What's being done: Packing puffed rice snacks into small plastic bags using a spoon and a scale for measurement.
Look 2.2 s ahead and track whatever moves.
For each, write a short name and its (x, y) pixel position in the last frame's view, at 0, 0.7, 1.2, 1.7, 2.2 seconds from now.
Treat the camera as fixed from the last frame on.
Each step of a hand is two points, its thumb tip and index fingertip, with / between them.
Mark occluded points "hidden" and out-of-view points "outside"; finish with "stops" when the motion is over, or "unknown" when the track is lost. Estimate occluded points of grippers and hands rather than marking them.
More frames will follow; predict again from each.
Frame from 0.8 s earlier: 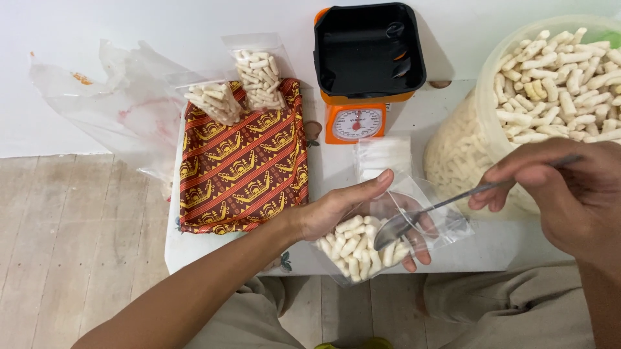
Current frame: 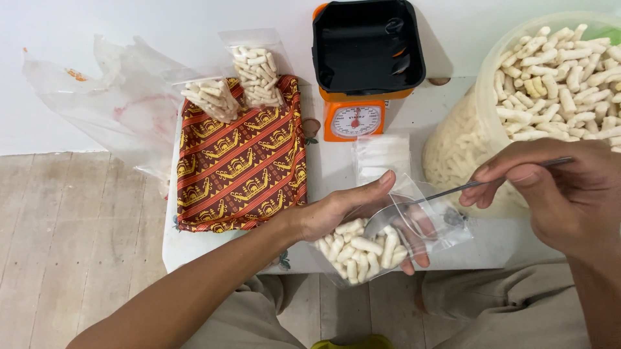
metal spoon: (451, 192) (489, 155) (597, 82) (591, 99) (589, 99)
small clear zip bag of puffed snacks: (380, 238) (372, 227) (379, 216) stops
left hand: (387, 177)/(426, 238) (372, 163)/(423, 210) (368, 156)/(420, 201) stops
right hand: (507, 167)/(496, 170) (593, 125)/(553, 119) outside outside outside

